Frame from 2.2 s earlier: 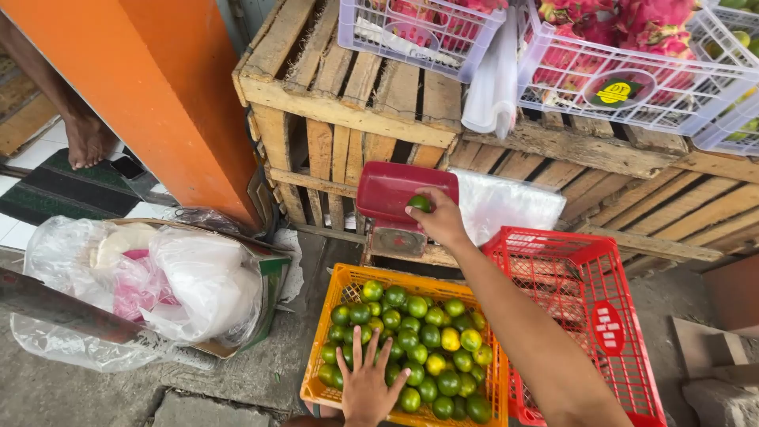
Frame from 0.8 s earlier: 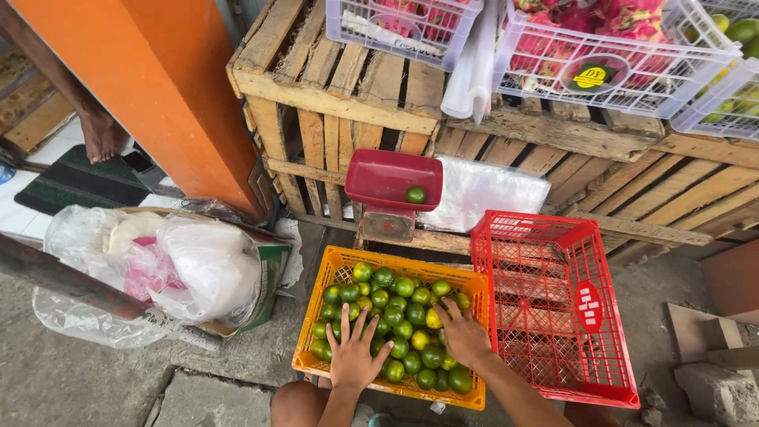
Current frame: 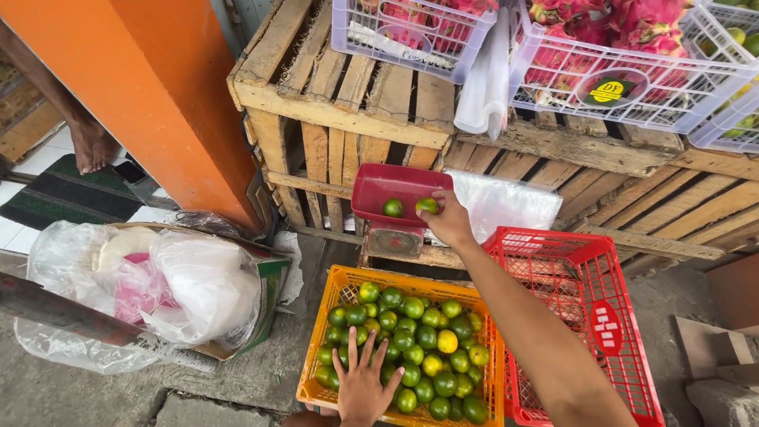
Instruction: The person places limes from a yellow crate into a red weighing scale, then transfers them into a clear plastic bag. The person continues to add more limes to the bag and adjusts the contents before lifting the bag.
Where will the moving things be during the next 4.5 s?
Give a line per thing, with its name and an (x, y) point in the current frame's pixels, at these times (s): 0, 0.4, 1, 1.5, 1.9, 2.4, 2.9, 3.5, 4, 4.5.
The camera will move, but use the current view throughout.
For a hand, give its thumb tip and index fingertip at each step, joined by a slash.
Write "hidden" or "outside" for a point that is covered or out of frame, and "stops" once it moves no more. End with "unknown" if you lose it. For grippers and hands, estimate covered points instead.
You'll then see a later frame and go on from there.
light green lime: (426, 205) (409, 207) stops
dark green lime: hidden hidden (450, 309) (457, 314) (446, 233) (428, 209) (420, 209) stops
yellow lime: (432, 365) (432, 365) (432, 365) (432, 365) (432, 365) (432, 365) (432, 365) (432, 365) (432, 365) (444, 305)
right hand: (417, 211)/(432, 196) (420, 207)/(415, 199) (453, 331)/(445, 312) (461, 351)/(453, 328) (440, 240)/(447, 222) (434, 210)/(429, 197) (439, 313)/(429, 293) (436, 350)/(431, 319) (437, 350)/(431, 318) (437, 301)/(435, 291)

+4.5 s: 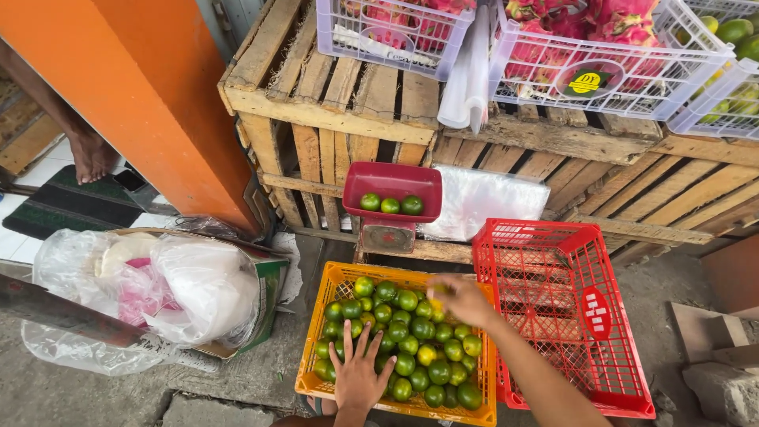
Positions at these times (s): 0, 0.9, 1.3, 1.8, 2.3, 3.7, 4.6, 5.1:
light green lime: (390, 205) (390, 205) (390, 205) hidden hidden (409, 190) stops
dark green lime: (412, 205) (410, 198) (398, 186) (392, 201) stops
yellow lime: (436, 297) (419, 221) (412, 190) (409, 202) (399, 195) (415, 203) stops
right hand: (430, 293)/(428, 283) (407, 210)/(412, 188) (402, 192)/(408, 179) (399, 209)/(407, 195) (381, 201)/(388, 187) (410, 204)/(415, 195) (416, 310)/(410, 304) (419, 301)/(414, 282)

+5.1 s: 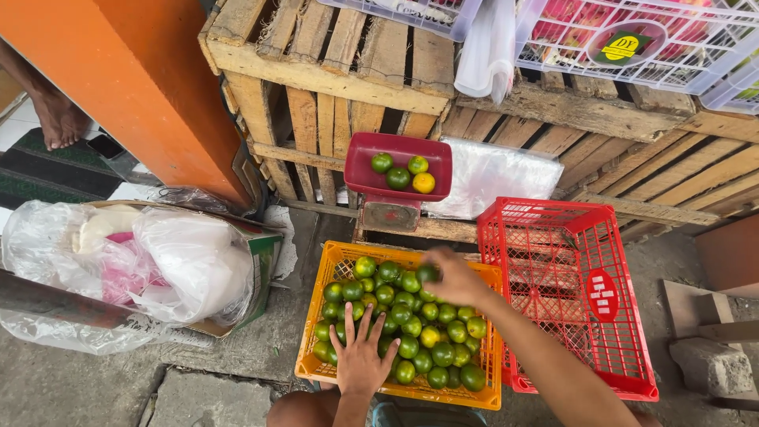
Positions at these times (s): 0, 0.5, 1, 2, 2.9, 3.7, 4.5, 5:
dark green lime: (427, 274) (407, 157) (400, 159) stops
yellow-green lime: hidden hidden hidden (396, 198) (375, 179) stops
right hand: (426, 286)/(420, 265) (418, 158)/(419, 145) (432, 265)/(423, 258) (388, 213)/(396, 185) (443, 284)/(439, 272) (444, 314)/(431, 284) (434, 202)/(433, 192) (453, 276)/(447, 270)

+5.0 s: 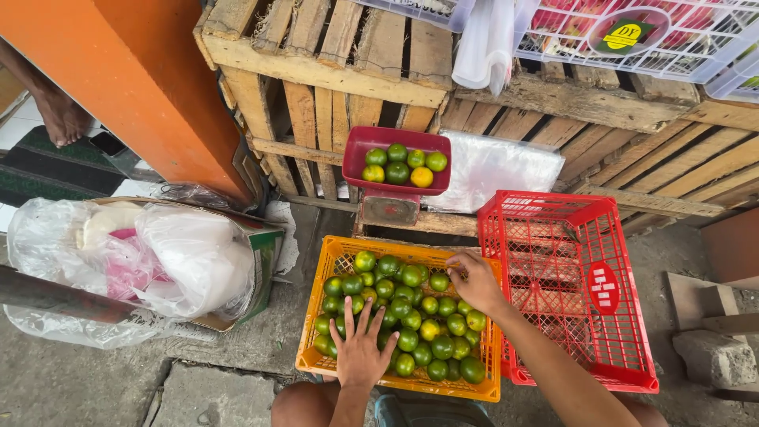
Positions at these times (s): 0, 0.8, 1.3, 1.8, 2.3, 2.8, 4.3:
right hand: (451, 270)/(446, 265) (440, 321)/(445, 296) (433, 316)/(426, 297) (422, 174)/(432, 164) (444, 313)/(440, 307) (438, 363)/(430, 336) (510, 189)/(510, 179)

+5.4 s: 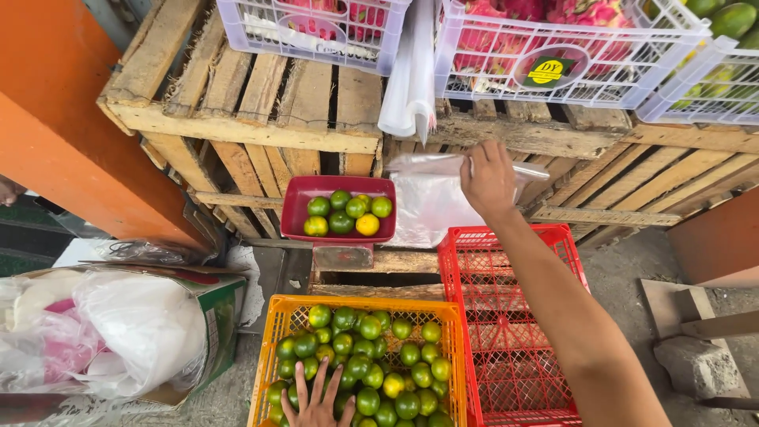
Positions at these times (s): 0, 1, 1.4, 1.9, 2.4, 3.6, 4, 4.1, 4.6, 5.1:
clear plastic zip bag: (457, 184) outside outside outside outside outside outside outside outside outside
left hand: (356, 396)/(341, 365) outside/(386, 417) outside outside/(379, 414) outside/(406, 426) outside outside outside outside (344, 417)/(337, 400)
right hand: (467, 157)/(470, 157) outside outside/(466, 380) outside/(500, 426) outside outside/(527, 399) outside outside outside/(534, 416) (560, 415)/(574, 399)

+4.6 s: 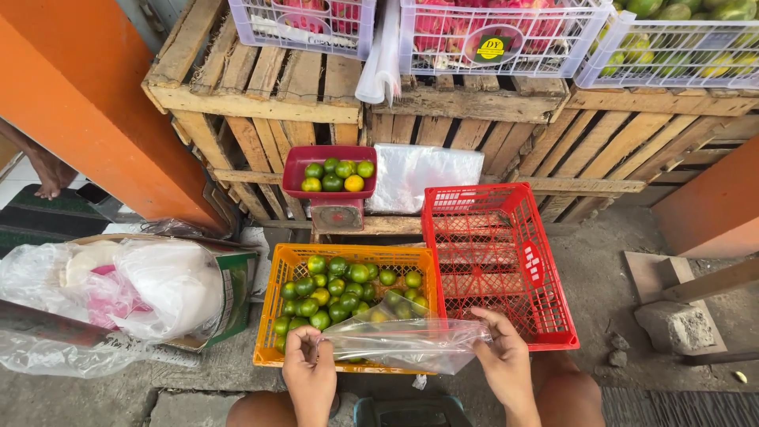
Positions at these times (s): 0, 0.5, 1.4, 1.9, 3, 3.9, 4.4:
clear plastic zip bag: (403, 338) (414, 323) (426, 325) (420, 313) (422, 317) (431, 339) (426, 335)
left hand: (323, 342)/(320, 337) (326, 321)/(322, 310) (347, 321)/(341, 312) (330, 315)/(325, 300) (341, 321)/(336, 320) (381, 350)/(355, 368) (350, 333)/(351, 322)
right hand: (475, 341)/(473, 310) (491, 307)/(501, 292) (502, 334)/(504, 295) (506, 314)/(507, 295) (487, 329)/(501, 295) (506, 326)/(505, 319) (509, 335)/(499, 318)

